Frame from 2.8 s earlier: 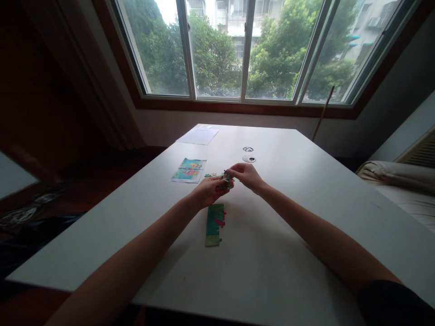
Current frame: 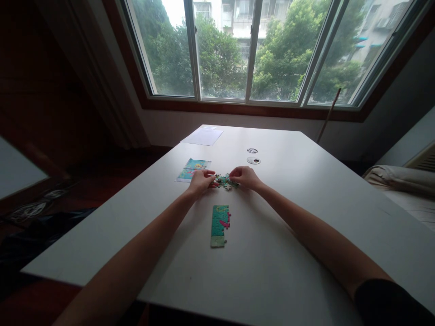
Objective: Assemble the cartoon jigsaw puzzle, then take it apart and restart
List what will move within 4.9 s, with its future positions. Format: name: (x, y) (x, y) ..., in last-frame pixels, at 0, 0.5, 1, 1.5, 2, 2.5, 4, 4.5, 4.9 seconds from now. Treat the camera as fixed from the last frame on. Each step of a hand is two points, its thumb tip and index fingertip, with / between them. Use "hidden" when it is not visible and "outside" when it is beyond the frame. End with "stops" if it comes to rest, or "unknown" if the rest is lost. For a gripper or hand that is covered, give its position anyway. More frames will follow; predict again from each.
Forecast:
long green jigsaw section: (220, 225) (219, 225) (239, 230) (241, 210) (246, 191) (248, 191) (244, 184) (245, 183) (239, 186)
right hand: (231, 179)/(231, 177) (224, 220)/(222, 204) (245, 227)/(240, 211) (242, 203)/(246, 204) (246, 190)/(244, 193) (246, 190)/(246, 191) (248, 181)/(248, 185) (248, 180)/(247, 182) (251, 181)/(252, 182)

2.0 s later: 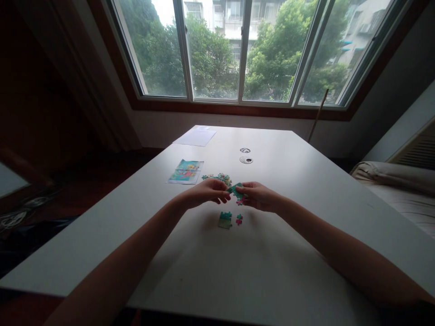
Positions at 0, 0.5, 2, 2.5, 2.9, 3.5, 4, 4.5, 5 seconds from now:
long green jigsaw section: (236, 190) (238, 190) (235, 184) (235, 182) (230, 185) (235, 184) (231, 183) (231, 183) (212, 171)
left hand: (231, 196)/(231, 197) (220, 185)/(218, 182) (235, 180)/(233, 185) (237, 180)/(236, 184) (236, 184)/(230, 187) (239, 190)/(238, 188) (233, 183)/(233, 183) (233, 183)/(231, 184) (212, 169)/(213, 169)
right hand: (236, 189)/(234, 192) (236, 189)/(237, 190) (238, 180)/(238, 184) (238, 179)/(237, 181) (241, 180)/(242, 181) (237, 184)/(240, 185) (238, 184)/(237, 186) (235, 189)/(237, 186) (230, 188)/(233, 185)

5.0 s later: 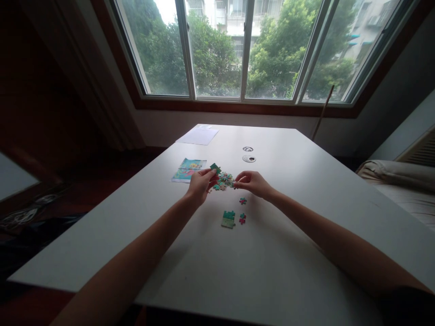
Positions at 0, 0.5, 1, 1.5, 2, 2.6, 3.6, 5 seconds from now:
long green jigsaw section: (215, 169) (224, 173) (225, 176) (220, 173) (224, 173) hidden hidden hidden
left hand: (215, 167)/(216, 167) (227, 175)/(228, 178) (225, 175)/(223, 171) (219, 172)/(221, 167) (221, 172)/(222, 169) (214, 176)/(214, 174) (208, 195)/(207, 191) (212, 197)/(210, 194)
right hand: (233, 186)/(236, 184) (227, 177)/(229, 178) (228, 176)/(229, 179) (222, 172)/(226, 176) (226, 167)/(226, 177) (224, 179)/(230, 180) (243, 206)/(236, 200) (233, 190)/(230, 189)

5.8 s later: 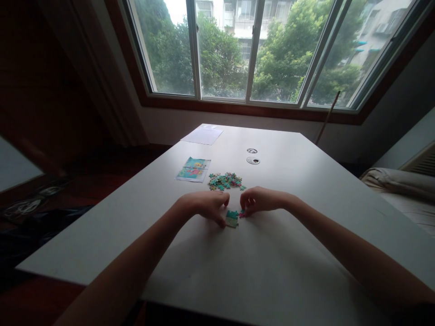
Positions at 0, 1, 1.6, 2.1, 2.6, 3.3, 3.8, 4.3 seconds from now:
green and beige jigsaw corner section: (232, 218) (227, 213) (228, 207) (239, 193) (242, 193) (239, 190) (243, 189) (243, 189)
left hand: (225, 229)/(227, 210) (223, 224)/(224, 211) (223, 216)/(226, 204) (240, 196)/(238, 196) (241, 198)/(242, 195) (241, 191)/(241, 188) (245, 193)/(243, 189) (246, 189)/(243, 187)
right hand: (246, 218)/(245, 212) (224, 176)/(221, 168) (232, 212)/(234, 207) (245, 192)/(244, 195) (247, 190)/(245, 193) (250, 187)/(250, 190) (246, 190)/(247, 190) (246, 189)/(247, 193)

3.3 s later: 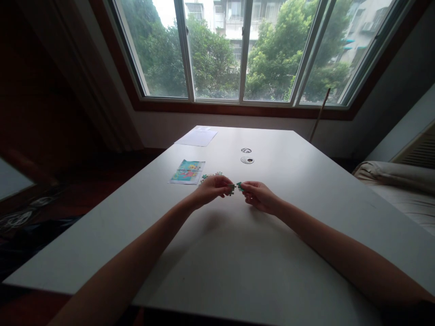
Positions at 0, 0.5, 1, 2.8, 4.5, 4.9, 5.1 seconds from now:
pile of loose jigsaw pieces: (212, 176) (212, 176) (212, 176) (205, 187) (185, 193) (178, 189) (178, 189)
left hand: (233, 190)/(233, 187) (237, 192)/(235, 188) (237, 187)/(235, 186) (185, 179)/(184, 174) (200, 171)/(198, 167) (230, 181)/(227, 176) (260, 208)/(252, 192)
right hand: (241, 185)/(242, 189) (238, 189)/(239, 189) (238, 188)/(240, 192) (205, 202)/(203, 173) (202, 204)/(195, 187) (265, 199)/(256, 183) (272, 207)/(267, 188)

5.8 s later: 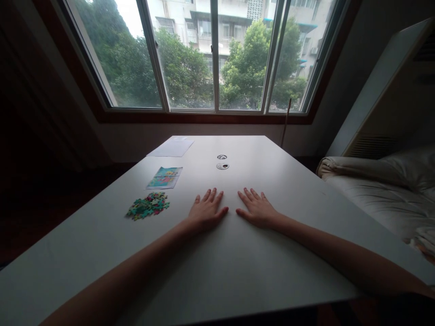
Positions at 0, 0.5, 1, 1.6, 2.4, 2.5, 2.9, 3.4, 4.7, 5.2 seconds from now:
pile of loose jigsaw pieces: (148, 206) (148, 206) (148, 206) (148, 206) (148, 206) (148, 206) (148, 206) (148, 206) (147, 208) (176, 210)

